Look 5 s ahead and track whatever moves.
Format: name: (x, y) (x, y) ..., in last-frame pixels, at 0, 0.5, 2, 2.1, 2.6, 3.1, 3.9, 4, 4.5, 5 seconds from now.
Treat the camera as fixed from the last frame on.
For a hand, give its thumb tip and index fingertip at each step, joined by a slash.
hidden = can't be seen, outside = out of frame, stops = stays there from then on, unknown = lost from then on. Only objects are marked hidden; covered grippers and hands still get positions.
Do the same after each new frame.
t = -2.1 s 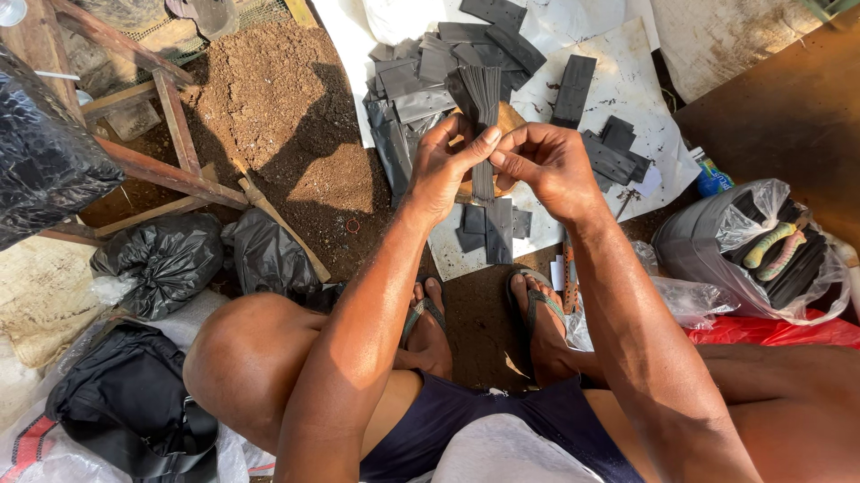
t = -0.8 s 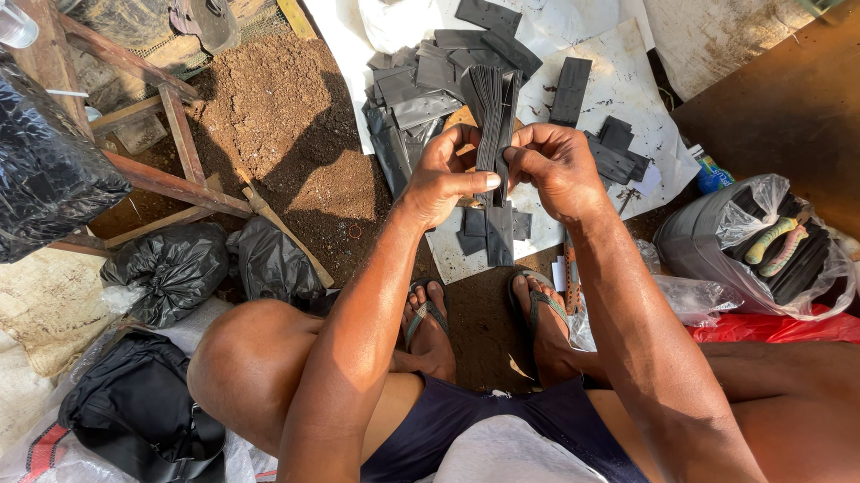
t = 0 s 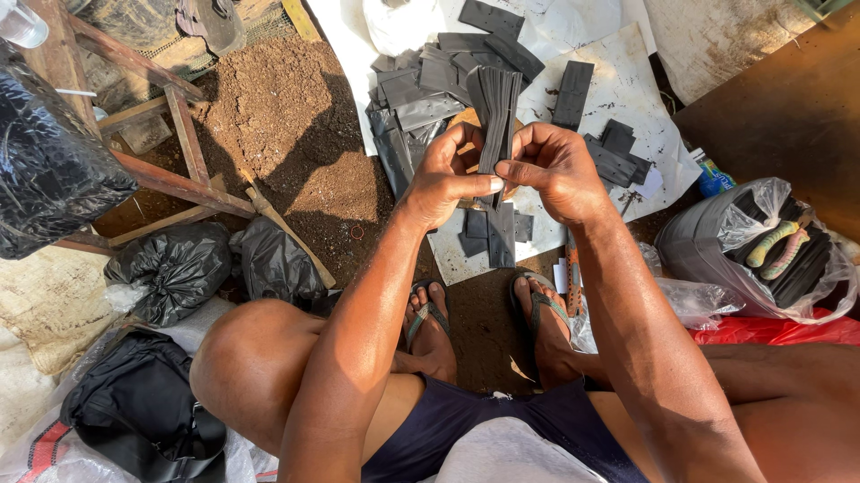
stack of black plastic bags: (494, 134) (499, 137) (481, 134) (480, 135) (481, 136) (489, 135) (487, 133) (482, 133) (445, 129) (447, 125)
thin bundle of black plastic bags: hidden hidden hidden hidden hidden hidden hidden (503, 135) (520, 151) (478, 244)
left hand: (494, 180)/(490, 146) (507, 146)/(492, 136) (490, 149)/(480, 157) (489, 150)/(481, 158) (488, 149)/(487, 153) (494, 154)/(489, 152) (495, 150)/(493, 146) (493, 149)/(488, 148) (439, 123)/(453, 116) (461, 131)/(462, 129)
right hand: (501, 169)/(509, 160) (508, 164)/(511, 161) (490, 162)/(492, 161) (491, 164)/(492, 162) (497, 164)/(497, 163) (506, 157)/(502, 158) (502, 159)/(500, 160) (506, 161)/(501, 159) (542, 163)/(532, 164) (519, 191)/(516, 180)

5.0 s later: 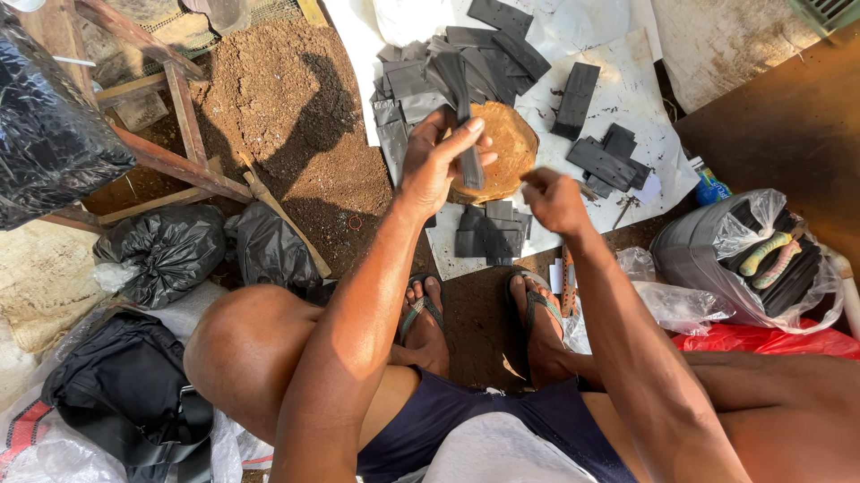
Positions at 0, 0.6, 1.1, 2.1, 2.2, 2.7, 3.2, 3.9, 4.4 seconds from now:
stack of black plastic bags: (461, 118) (502, 124) (500, 125) (501, 131) (492, 125) (452, 111) (497, 128) stops
thin bundle of black plastic bags: hidden hidden hidden (520, 140) (530, 137) (519, 207) (483, 233) stops
left hand: (476, 125)/(476, 123) (504, 137)/(501, 142) (501, 137)/(503, 139) (503, 153)/(491, 158) (496, 151)/(489, 159) (445, 112)/(470, 97) (513, 149)/(499, 155) (501, 136)/(502, 153) (498, 136)/(505, 151)
right hand: (528, 188)/(524, 178) (507, 159)/(510, 156) (513, 158)/(511, 158) (533, 158)/(529, 160) (543, 156)/(538, 156) (537, 206)/(534, 211) (529, 150)/(523, 151) (517, 150)/(516, 151) (515, 149)/(514, 150)

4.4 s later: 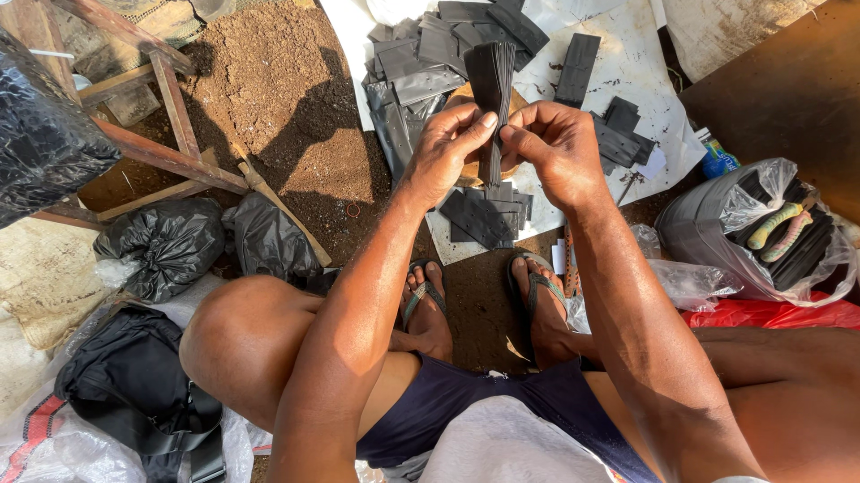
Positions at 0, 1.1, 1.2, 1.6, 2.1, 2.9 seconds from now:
stack of black plastic bags: (492, 110) (492, 110) (494, 109) (494, 107) (447, 94) (471, 100)
thin bundle of black plastic bags: hidden (510, 107) (511, 106) (514, 115) (515, 179) (487, 215)
left hand: (488, 119)/(496, 134) (494, 127)/(493, 141) (496, 129)/(491, 142) (494, 122)/(498, 131) (442, 95)/(455, 87) (461, 96)/(420, 76)
right hand: (507, 131)/(506, 133) (511, 123)/(511, 129) (505, 127)/(511, 132) (508, 125)/(509, 132) (532, 183)/(520, 173) (505, 135)/(504, 133)

